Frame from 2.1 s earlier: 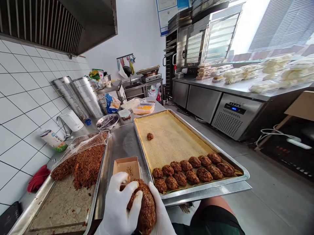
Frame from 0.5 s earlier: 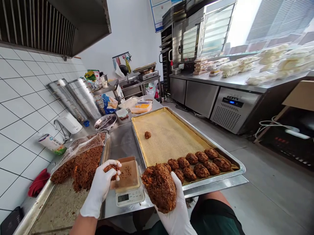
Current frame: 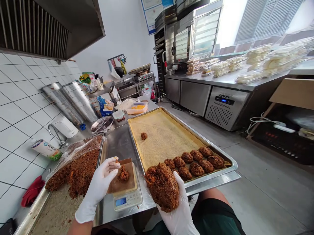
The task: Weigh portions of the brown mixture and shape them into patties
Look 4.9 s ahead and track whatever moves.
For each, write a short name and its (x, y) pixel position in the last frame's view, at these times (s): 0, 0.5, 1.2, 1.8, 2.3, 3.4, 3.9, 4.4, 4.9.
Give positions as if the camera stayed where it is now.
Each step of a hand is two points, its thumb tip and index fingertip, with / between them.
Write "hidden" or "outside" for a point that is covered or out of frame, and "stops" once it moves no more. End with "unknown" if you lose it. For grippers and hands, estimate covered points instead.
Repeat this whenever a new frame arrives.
large lump of brown mixture: (162, 187) (155, 189) (149, 194) (150, 193) (153, 192) (162, 185) (158, 189) (156, 191) (163, 186)
left hand: (116, 170)/(118, 160) (106, 184)/(109, 174) (132, 191)/(129, 186) (111, 181)/(115, 178) (102, 179)/(104, 175) (125, 174)/(128, 172) (141, 188)/(143, 179) (134, 187)/(139, 185) (121, 176)/(123, 178)
right hand: (172, 172)/(163, 167) (164, 171)/(154, 167) (157, 175)/(148, 172) (158, 175)/(150, 173) (161, 173)/(152, 170) (170, 170)/(162, 164) (165, 173)/(157, 168) (164, 175)/(156, 170) (172, 171)/(163, 165)

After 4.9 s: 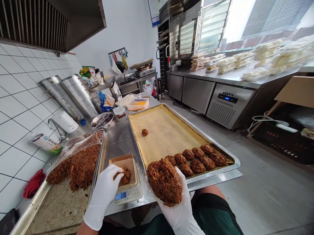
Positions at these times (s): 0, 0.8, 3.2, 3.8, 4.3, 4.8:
large lump of brown mixture: (164, 182) (162, 181) (160, 173) (165, 179) (177, 176) (184, 176)
small brown patty: (124, 175) (123, 174) (103, 174) (114, 180) (127, 165) (143, 154)
left hand: (122, 172)/(124, 173) (109, 170)/(106, 178) (101, 165)/(108, 163) (117, 163)/(121, 168) (122, 150)/(131, 161) (145, 143)/(147, 145)
right hand: (174, 168)/(165, 162) (172, 166)/(162, 161) (162, 168)/(162, 159) (171, 170)/(169, 162) (186, 166)/(180, 159) (194, 164)/(186, 159)

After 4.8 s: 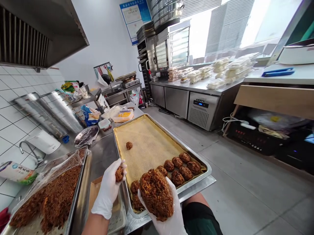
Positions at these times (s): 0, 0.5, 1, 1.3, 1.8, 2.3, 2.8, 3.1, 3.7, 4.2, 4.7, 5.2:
large lump of brown mixture: (156, 194) (159, 197) (140, 211) (131, 216) (127, 214) (126, 214) (128, 209) (136, 202) (137, 199) (134, 199) (134, 205) (134, 207)
small brown patty: (119, 174) (138, 132) stops
small brown patty: hidden hidden hidden (114, 207) (112, 205) (103, 203) (101, 206) (91, 195) (99, 194) stops
left hand: (122, 160)/(125, 162) (145, 178)/(145, 167) (133, 194)/(133, 190) (122, 194)/(118, 209) (115, 199)/(115, 192) (112, 195)/(112, 193) (110, 202)/(112, 201) (100, 194)/(103, 179) (80, 191)/(82, 189) (85, 196)/(89, 190) (118, 209)/(120, 201) (113, 210)/(117, 207)
right hand: (165, 179)/(159, 174) (171, 177)/(157, 168) (144, 185)/(143, 177) (136, 189)/(126, 187) (134, 196)/(132, 188) (135, 193)/(128, 188) (138, 190)/(131, 185) (145, 185)/(140, 179) (147, 183)/(140, 177) (143, 181)/(136, 176) (143, 188)/(137, 183) (144, 190)/(138, 183)

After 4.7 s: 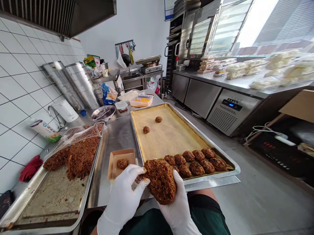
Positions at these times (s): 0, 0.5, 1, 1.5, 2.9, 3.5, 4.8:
large lump of brown mixture: (160, 181) (160, 183) (169, 179) (171, 177) (171, 177) (167, 178) (168, 177)
small brown patty: (122, 164) (122, 164) (123, 163) (123, 164) (119, 155) (108, 169) (107, 180)
left hand: (146, 180)/(148, 174) (140, 180)/(145, 178) (121, 162)/(123, 160) (108, 159)/(112, 155) (124, 149)/(125, 151) (111, 162)/(113, 156) (112, 167)/(112, 168)
right hand: (172, 169)/(164, 163) (172, 171)/(164, 164) (184, 168)/(173, 160) (187, 168)/(175, 159) (186, 168)/(176, 159) (181, 167)/(170, 160) (180, 166)/(168, 159)

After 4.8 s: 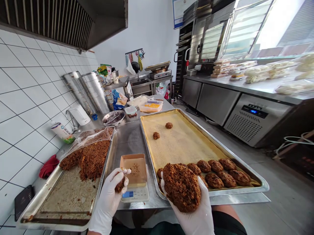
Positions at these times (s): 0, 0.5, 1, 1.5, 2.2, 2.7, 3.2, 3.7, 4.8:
large lump of brown mixture: (182, 187) (183, 187) (183, 187) (188, 188) (189, 186) (190, 186) (200, 191) (198, 195) (174, 199)
small brown patty: (120, 184) (110, 179) (112, 181) (117, 175) (114, 177) (121, 175) (152, 150) (169, 148) (169, 148)
left hand: (124, 171)/(124, 172) (110, 167)/(116, 170) (116, 170)/(116, 169) (117, 167)/(121, 166) (116, 163)/(118, 169) (123, 160)/(130, 167) (168, 150)/(166, 146) (193, 179)/(194, 175) (162, 178)/(161, 182)
right hand: (195, 176)/(181, 167) (197, 177)/(185, 168) (197, 178)/(186, 168) (202, 179)/(190, 169) (203, 177)/(191, 167) (204, 176)/(192, 166) (223, 182)/(200, 169) (209, 178)/(193, 169) (186, 191)/(175, 175)

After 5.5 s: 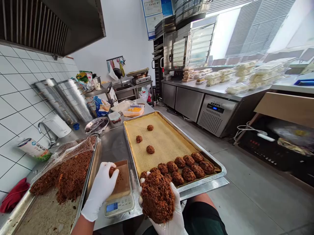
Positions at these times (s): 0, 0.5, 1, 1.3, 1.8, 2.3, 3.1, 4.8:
small brown patty: (113, 172) (116, 178) (116, 178) (116, 178) (117, 178) (117, 178) (114, 175) (110, 174)
left hand: (117, 168)/(117, 167) (116, 182)/(118, 186) (146, 216)/(145, 196) (137, 201)/(141, 192) (113, 177)/(117, 174) (111, 177)/(115, 179) (116, 173)/(120, 168) (113, 163)/(117, 169)
right hand: (169, 181)/(151, 175) (165, 179)/(150, 173) (170, 178)/(154, 172) (169, 179)/(155, 174) (172, 178)/(152, 172) (172, 178)/(155, 171) (169, 178)/(152, 172) (173, 178)/(158, 170)

